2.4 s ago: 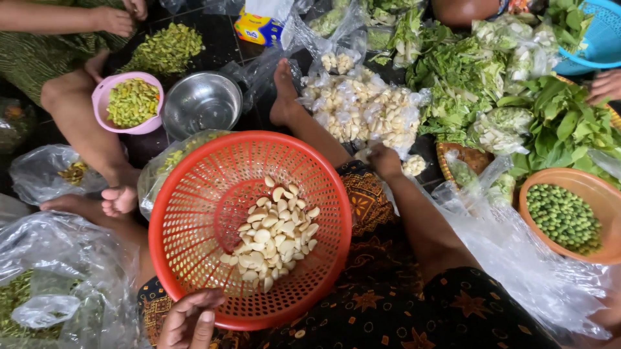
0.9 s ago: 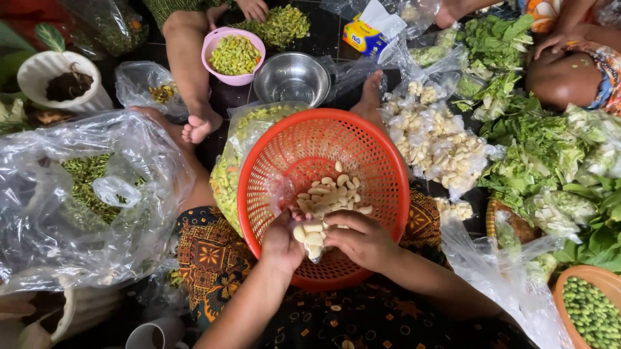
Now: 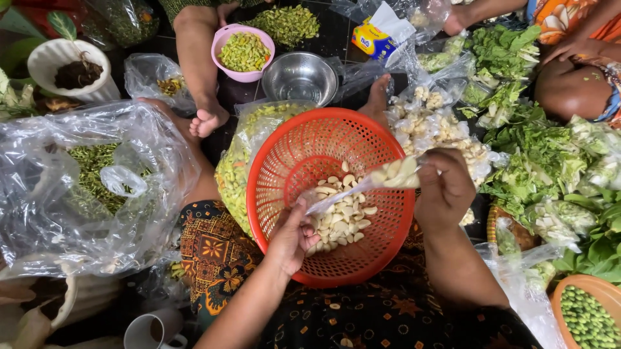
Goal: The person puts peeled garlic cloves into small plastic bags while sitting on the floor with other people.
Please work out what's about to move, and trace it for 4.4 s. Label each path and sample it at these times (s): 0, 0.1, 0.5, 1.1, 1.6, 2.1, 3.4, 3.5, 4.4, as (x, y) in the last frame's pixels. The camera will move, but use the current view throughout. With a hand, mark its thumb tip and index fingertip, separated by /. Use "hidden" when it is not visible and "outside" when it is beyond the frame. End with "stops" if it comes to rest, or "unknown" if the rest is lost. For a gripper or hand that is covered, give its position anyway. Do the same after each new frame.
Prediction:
red plastic colander: (330, 197) (330, 197) (328, 197) (310, 211) (320, 205) stops
small clear plastic garlic bag: (374, 180) (347, 177) (356, 141) (326, 182) (312, 206) (271, 195) (291, 216) (290, 218) (284, 223)
small clear plastic garlic bag: hidden hidden hidden hidden hidden (472, 165) (331, 226) (321, 222) (366, 154)
left hand: (301, 199)/(304, 209) (313, 207)/(303, 203) (297, 271)/(302, 257) (282, 304)/(297, 273) (323, 243)/(277, 172) (286, 190)/(293, 191) (290, 207)/(303, 210) (293, 207)/(300, 213) (298, 221)/(303, 227)
right hand: (427, 160)/(417, 159) (375, 176)/(373, 178) (370, 170)/(361, 165) (369, 146)/(368, 146) (334, 192)/(326, 189) (464, 180)/(476, 171) (346, 251)/(340, 218) (336, 240)/(332, 226) (385, 180)/(369, 174)

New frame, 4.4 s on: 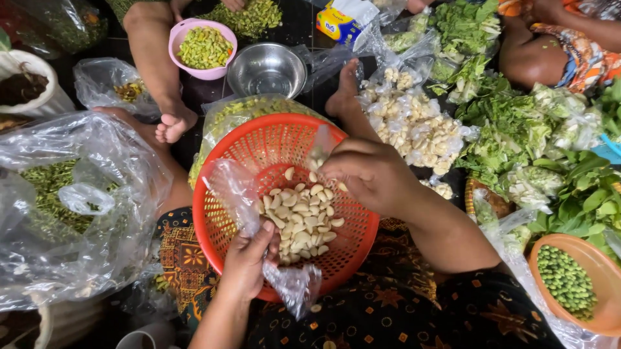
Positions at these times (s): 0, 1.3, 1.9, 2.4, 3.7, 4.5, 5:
small clear plastic garlic bag: (254, 231) (225, 226) hidden hidden hidden hidden hidden
small clear plastic garlic bag: (321, 153) (297, 215) hidden hidden hidden hidden hidden
small clear plastic garlic bag: hidden hidden hidden (399, 131) (307, 230) (312, 203) (310, 215)
bunch of empty clear plastic bags: hidden hidden (224, 211) (233, 205) (242, 205) (267, 219) (269, 231)
left hand: (268, 227)/(275, 232) (275, 227)/(258, 199) (259, 207)/(259, 196) (276, 223)/(269, 206) (264, 217)/(277, 212) (288, 231)/(272, 208) (286, 231)/(283, 234)
right hand: (344, 176)/(326, 173) (317, 194)/(315, 194) (377, 102)/(378, 86) (392, 140)/(391, 136) (324, 229)/(322, 200) (330, 205)/(325, 199) (325, 210)/(321, 208)

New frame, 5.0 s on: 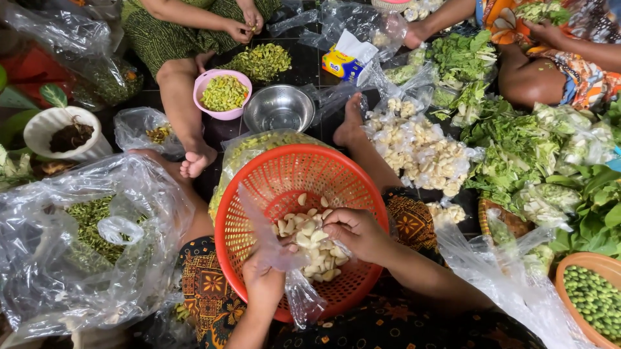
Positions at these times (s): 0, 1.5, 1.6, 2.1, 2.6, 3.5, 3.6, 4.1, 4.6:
small clear plastic garlic bag: (315, 238) (317, 237) (291, 193) (310, 209) (322, 232) (330, 195) (295, 225) hidden hidden
bunch of empty clear plastic bags: (277, 254) (223, 251) (224, 254) (218, 256) (294, 240) (230, 238) (251, 238) (246, 241) (260, 228)
left hand: (293, 254)/(290, 257) (250, 253)/(243, 244) (250, 254)/(236, 236) (254, 256)/(251, 255) (308, 263)/(305, 253) (283, 258)/(283, 252) (311, 265)/(299, 236) (276, 243)/(277, 232) (290, 247)/(289, 235)
right hand: (329, 232)/(326, 230) (339, 211)/(317, 207) (319, 216)/(306, 212) (323, 192)/(319, 188) (343, 184)/(335, 190) (366, 156)/(362, 154) (319, 204)/(308, 201) (414, 145)/(414, 137) (428, 174)/(427, 175)

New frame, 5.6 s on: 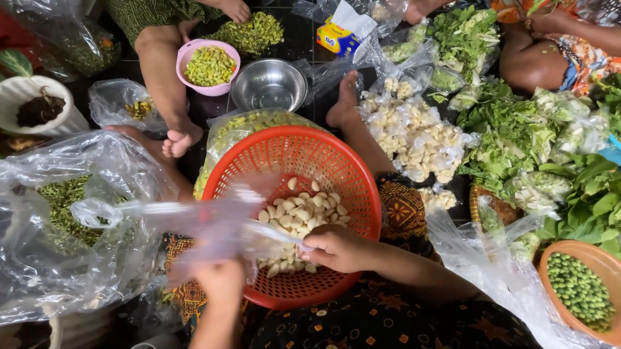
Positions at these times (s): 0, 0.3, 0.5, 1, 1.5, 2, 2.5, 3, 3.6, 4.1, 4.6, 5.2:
small clear plastic garlic bag: (291, 238) (324, 236) (315, 238) (297, 244) (298, 240) (301, 231) (304, 222) (301, 243) (303, 242) (304, 223) (289, 232) (319, 236)
bunch of empty clear plastic bags: (218, 231) (242, 212) (275, 217) (243, 217) (251, 233) (250, 249) (270, 249) (266, 254) (271, 275) (201, 255) (198, 250) (193, 253)
left hand: (223, 244)/(228, 232) (264, 239)/(268, 229) (304, 256)/(300, 235) (276, 242)/(275, 236) (276, 250)/(269, 242) (269, 271)/(264, 260) (249, 328)/(247, 313) (264, 287)/(263, 268) (265, 250)/(267, 241) (241, 250)/(226, 234) (238, 249)/(233, 235) (232, 250)/(230, 241)
right hand: (309, 257)/(308, 257) (329, 204)/(317, 207) (319, 209)/(303, 210) (301, 271)/(293, 235) (314, 233)/(313, 228) (308, 224)/(307, 223) (307, 211)/(306, 210) (294, 249)/(302, 241) (310, 241)/(299, 236) (315, 203)/(312, 202) (319, 193)/(315, 193) (320, 210)/(319, 208)

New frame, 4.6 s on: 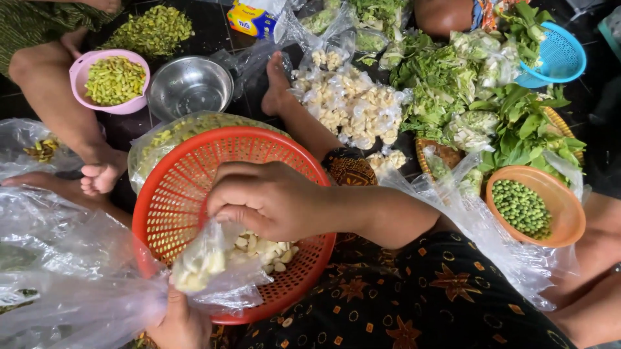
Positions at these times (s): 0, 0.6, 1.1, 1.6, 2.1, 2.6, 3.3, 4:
small clear plastic garlic bag: (202, 260) (239, 253) (228, 265) (217, 229) (178, 266) hidden hidden hidden
small clear plastic garlic bag: hidden hidden hidden hidden hidden (348, 101) (320, 103) (266, 250)
bunch of empty clear plastic bags: (131, 296) (126, 301) (192, 253) (155, 257) (174, 255) (165, 256) (182, 237) (204, 235)
left hand: (179, 280)/(171, 266) (173, 282)/(169, 273) (257, 271)/(247, 262) (211, 260)/(203, 260) (270, 273)/(252, 236) (226, 254)/(226, 243) (242, 246)/(233, 233) (257, 273)/(244, 252)
right hand: (228, 207)/(221, 210) (235, 224)/(231, 224) (222, 247)/(215, 243) (247, 174)/(248, 166) (177, 256)/(170, 250) (341, 109)/(347, 100) (338, 105)/(336, 99) (275, 235)/(262, 234)

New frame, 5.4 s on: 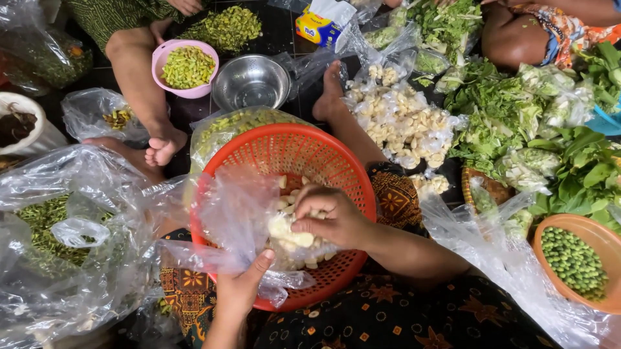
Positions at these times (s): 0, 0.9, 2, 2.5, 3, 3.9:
small clear plastic garlic bag: (288, 231) (293, 228) (284, 227) (295, 215) (287, 203) (286, 172)
bunch of empty clear plastic bags: (231, 233) (244, 255) (162, 257) (169, 255) (176, 251) (188, 256)
left hand: (268, 257)/(260, 244) (255, 268)/(196, 226) (209, 253)/(204, 240) (217, 252)/(213, 239) (231, 254)/(226, 240) (251, 230)/(249, 218)
right hand: (289, 241)/(299, 236) (296, 230)/(297, 226) (287, 206)/(282, 206) (302, 188)/(299, 185) (302, 191)/(268, 122) (281, 173)/(272, 169)

